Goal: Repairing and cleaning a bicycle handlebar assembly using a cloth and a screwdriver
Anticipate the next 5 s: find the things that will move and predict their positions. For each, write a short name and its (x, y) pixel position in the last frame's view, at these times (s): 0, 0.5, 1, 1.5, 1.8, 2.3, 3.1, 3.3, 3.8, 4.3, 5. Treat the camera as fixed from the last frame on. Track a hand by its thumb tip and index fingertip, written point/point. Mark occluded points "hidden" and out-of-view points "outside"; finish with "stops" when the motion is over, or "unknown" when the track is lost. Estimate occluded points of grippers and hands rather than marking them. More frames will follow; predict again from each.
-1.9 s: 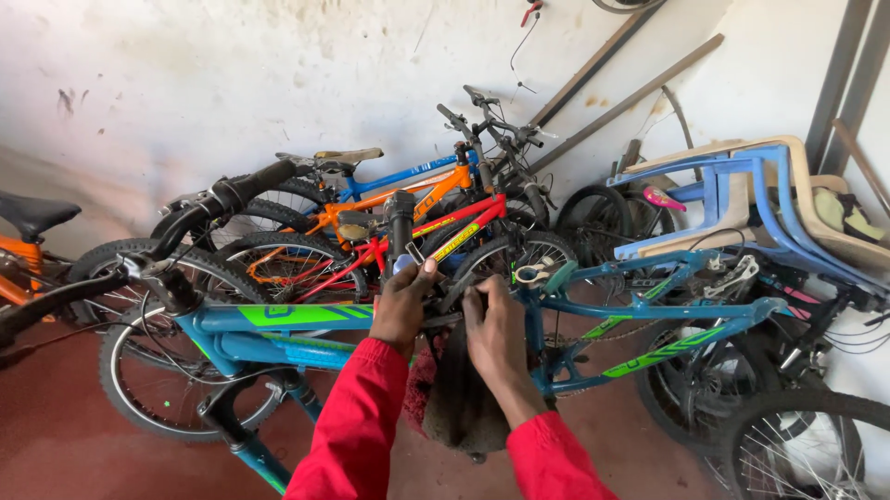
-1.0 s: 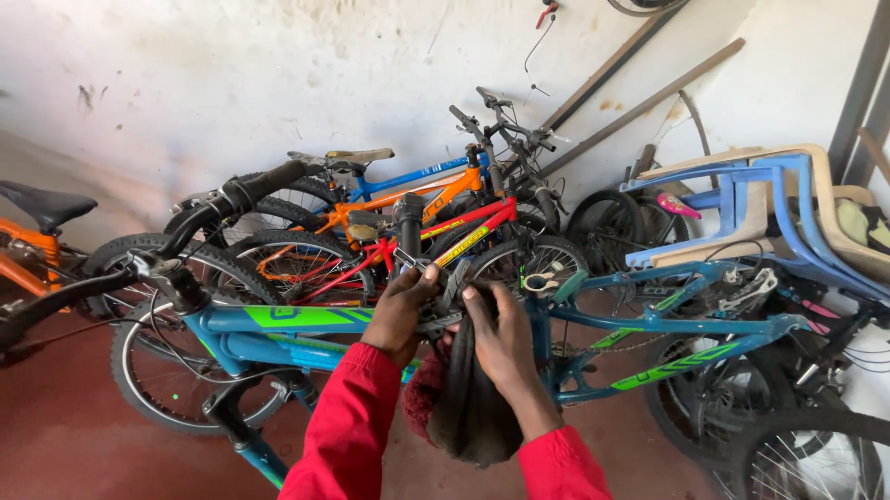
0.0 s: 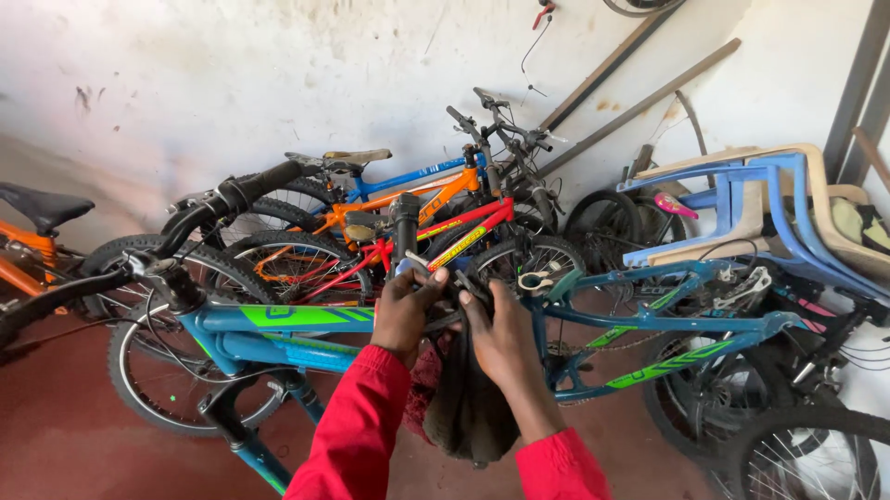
dark grey cloth: (466, 399) (457, 401) (492, 305) (447, 327) (450, 338) (494, 341) stops
black metal brake arm: (446, 289) (439, 292) (410, 284) (374, 252) (398, 244) (497, 313) (497, 309) (497, 307) (512, 292) (612, 300) (675, 278)
teal T-handle hex screwdriver: (563, 285) (563, 285) (563, 285) (563, 285) (563, 285) (563, 285) (600, 224) (651, 188) (662, 324) (633, 407) (704, 331)
left hand: (454, 271)/(443, 288) (446, 270)/(436, 286) (395, 258)/(423, 257) (335, 218)/(354, 226) (356, 213)/(399, 209) (501, 279)/(508, 281) (498, 276)/(507, 284) (500, 284)/(510, 277) (520, 277)/(522, 265) (629, 307)/(638, 302) (647, 272)/(646, 282)
right hand: (459, 295)/(480, 289) (481, 296)/(489, 289) (508, 208)/(519, 208) (459, 299)/(458, 309) (449, 287)/(449, 275) (568, 286)/(598, 269) (585, 227)/(619, 197) (638, 183)/(670, 142) (668, 332)/(686, 319) (655, 357)/(621, 346) (719, 284)/(706, 276)

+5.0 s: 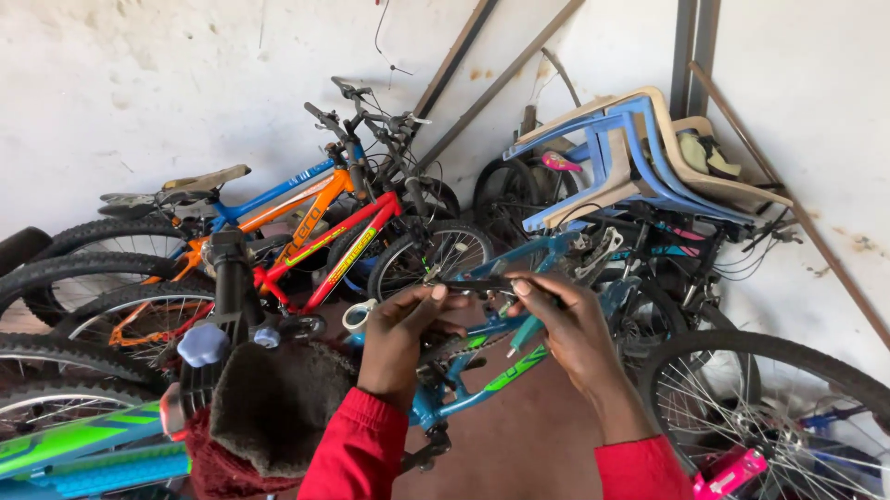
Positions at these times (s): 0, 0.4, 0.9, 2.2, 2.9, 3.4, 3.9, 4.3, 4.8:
black metal brake arm: (476, 286) (459, 288) (461, 297) (452, 313) (450, 313) stops
teal T-handle hex screwdriver: (527, 331) (522, 327) (523, 329) (504, 270) (499, 279) (493, 267) (496, 254) (480, 275) (491, 269)
left hand: (447, 285)/(453, 294) (444, 293)/(452, 302) (446, 304)/(448, 309) (438, 310)/(444, 328) stops
right hand: (514, 287)/(506, 277) (505, 288)/(486, 279) (507, 292)/(485, 286) (496, 269)/(487, 248) (482, 273)/(477, 286) (483, 280)/(474, 264) (473, 259)/(487, 239) (458, 266)/(489, 301) (486, 291)/(477, 250)

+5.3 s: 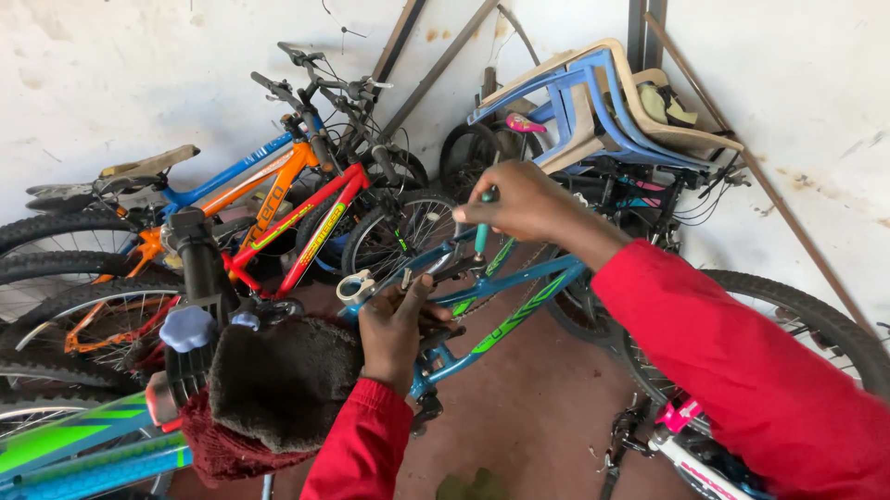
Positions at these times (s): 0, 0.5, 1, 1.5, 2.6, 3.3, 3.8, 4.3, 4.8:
black metal brake arm: (445, 275) (444, 275) (446, 276) (447, 274) (442, 274) (484, 258) (474, 258) (463, 265) (453, 271)
teal T-handle hex screwdriver: (485, 217) (482, 227) (487, 219) (482, 229) (477, 209) (492, 204) (497, 224) (480, 217) (479, 244)
left hand: (432, 274)/(436, 290) (430, 273)/(435, 288) (433, 275)/(437, 288) (432, 275)/(436, 289) (426, 288)/(389, 289) (509, 211)/(503, 203) (490, 273)/(497, 231) (459, 283)/(465, 264) (454, 289)/(460, 263)
right hand: (464, 216)/(471, 216) (459, 217)/(482, 207) (501, 218)/(471, 195) (464, 212)/(461, 204) (465, 231)/(460, 204) (497, 225)/(478, 174) (567, 229)/(550, 227) (458, 268)/(428, 235) (449, 227)/(464, 234)

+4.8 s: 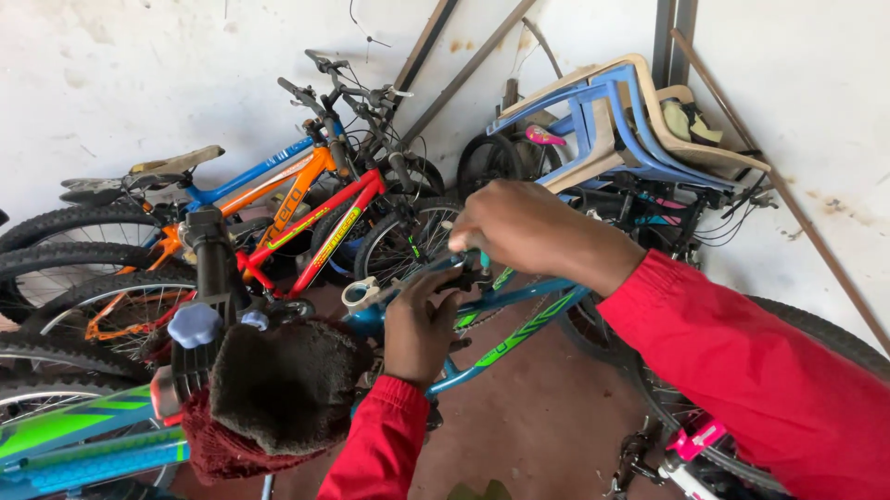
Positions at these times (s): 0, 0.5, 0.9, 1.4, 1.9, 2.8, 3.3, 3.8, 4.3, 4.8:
teal T-handle hex screwdriver: (480, 254) (481, 254) (483, 228) (490, 231) (492, 250) (487, 247) (493, 243) (489, 248) (480, 244) (480, 222)
right hand: (451, 235)/(465, 244) (484, 237)/(458, 229) (457, 223)/(471, 219) (496, 234)/(482, 224) (469, 247)/(480, 215) (468, 211)/(469, 208) (497, 260)/(537, 247) (512, 289)/(515, 309) (469, 261)/(449, 240) (446, 221)/(450, 208)

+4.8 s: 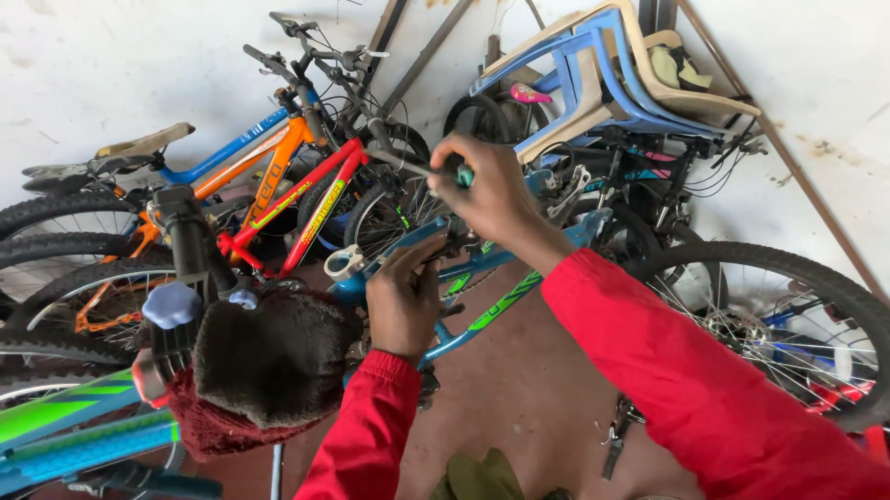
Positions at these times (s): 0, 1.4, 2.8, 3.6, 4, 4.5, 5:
teal T-handle hex screwdriver: (462, 178) (457, 187) (466, 194) (478, 185) (469, 184) (474, 184) (475, 192)
right hand: (426, 179)/(429, 165) (441, 177)/(456, 183) (453, 220)/(457, 193) (483, 196)/(459, 162) (475, 197)/(457, 174) (475, 203)/(463, 172) (476, 206)/(479, 182)

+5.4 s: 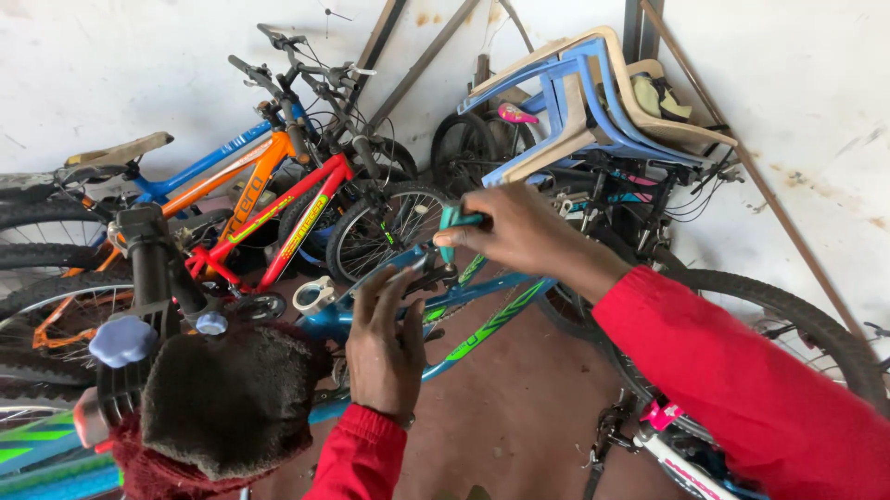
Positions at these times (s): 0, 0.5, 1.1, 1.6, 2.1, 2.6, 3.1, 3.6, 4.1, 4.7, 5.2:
black metal brake arm: (424, 281) (414, 279) (424, 299) (412, 294) (408, 293) (416, 279) (422, 269) (422, 276) (421, 289) (409, 293) (411, 288)
left hand: (418, 299)/(417, 272) (381, 290)/(392, 286) (400, 332)/(413, 326) (402, 334)/(382, 291) (398, 327)/(370, 286) (385, 325)/(369, 289) (419, 322)/(397, 257) (428, 321)/(417, 275) (400, 310)/(409, 288) (392, 307)/(397, 299) (394, 303)/(395, 294)
right hand: (436, 233)/(462, 235) (438, 241)/(465, 246) (429, 239)/(451, 232) (431, 240)/(457, 239) (429, 240)/(476, 245) (429, 238)/(487, 247) (428, 236)/(460, 241) stops

